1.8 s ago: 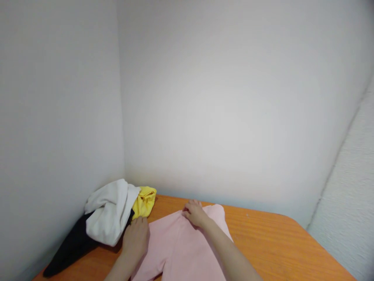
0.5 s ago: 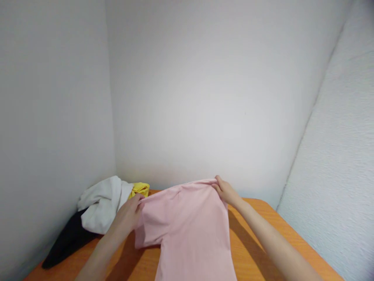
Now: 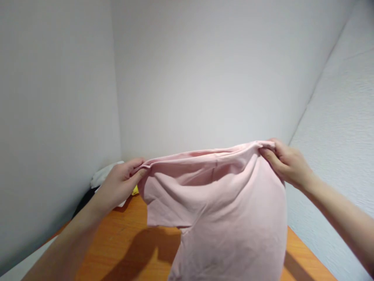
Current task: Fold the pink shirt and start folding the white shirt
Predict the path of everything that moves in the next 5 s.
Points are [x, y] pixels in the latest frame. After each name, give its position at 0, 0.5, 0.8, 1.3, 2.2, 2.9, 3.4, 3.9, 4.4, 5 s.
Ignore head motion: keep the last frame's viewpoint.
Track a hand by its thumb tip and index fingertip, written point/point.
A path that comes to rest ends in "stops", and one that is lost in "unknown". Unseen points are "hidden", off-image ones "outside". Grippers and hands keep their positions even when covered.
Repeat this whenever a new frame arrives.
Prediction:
pink T-shirt: [228, 222] [228, 197] [205, 207] [206, 220] [200, 213] [207, 252] stops
left hand: [149, 170]/[149, 173] [148, 166]/[146, 174] [164, 183]/[165, 181] [182, 207]/[179, 197] [168, 206]/[170, 209] [178, 196]/[175, 188] [178, 191]/[178, 185] [190, 215]/[185, 203] [199, 227]/[194, 212] [204, 239]/[200, 222]

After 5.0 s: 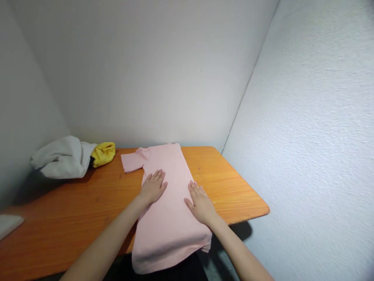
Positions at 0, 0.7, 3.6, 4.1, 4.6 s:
pink T-shirt: [169, 199] [169, 199] [169, 199] [166, 174] [167, 166]
left hand: [166, 183]/[164, 174] outside/[126, 265] [129, 190]/[134, 193] [138, 179]/[142, 180] [146, 168]/[148, 162]
right hand: [187, 200]/[190, 186] [216, 263]/[214, 246] [142, 168]/[140, 165] [143, 166]/[141, 163] [149, 162]/[149, 156]

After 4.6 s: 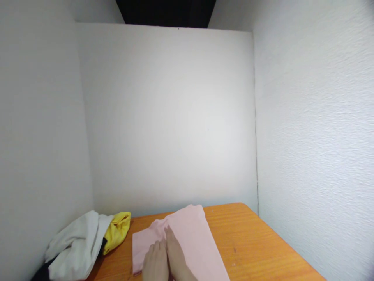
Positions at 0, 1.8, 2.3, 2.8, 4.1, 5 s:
pink T-shirt: [190, 250] [185, 238] [192, 241] [195, 253] [187, 244] [183, 253]
left hand: [163, 255]/[166, 242] [145, 240]/[142, 239] [171, 223]/[173, 219] [181, 231]/[182, 229] [152, 268]/[159, 255] [172, 278]/[174, 258]
right hand: [167, 242]/[167, 230] [163, 264]/[170, 225] [166, 259]/[166, 230] [173, 248]/[173, 231] [165, 217]/[169, 217] [166, 234]/[169, 222]

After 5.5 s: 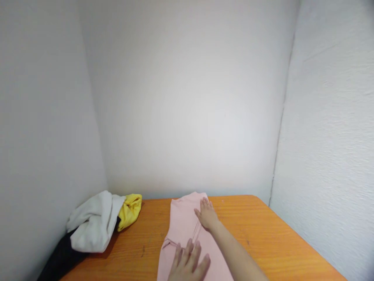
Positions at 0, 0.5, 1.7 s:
left hand: outside/[208, 259] outside/[217, 273] [182, 263]/[181, 242]
right hand: [195, 210]/[201, 201] [197, 212]/[204, 202] outside

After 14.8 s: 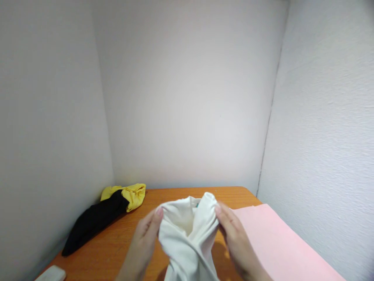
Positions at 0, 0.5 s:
white T-shirt: [188, 238] [201, 199]
left hand: [164, 212]/[168, 210] [99, 128]/[112, 138]
right hand: [217, 209]/[207, 208] [298, 107]/[291, 123]

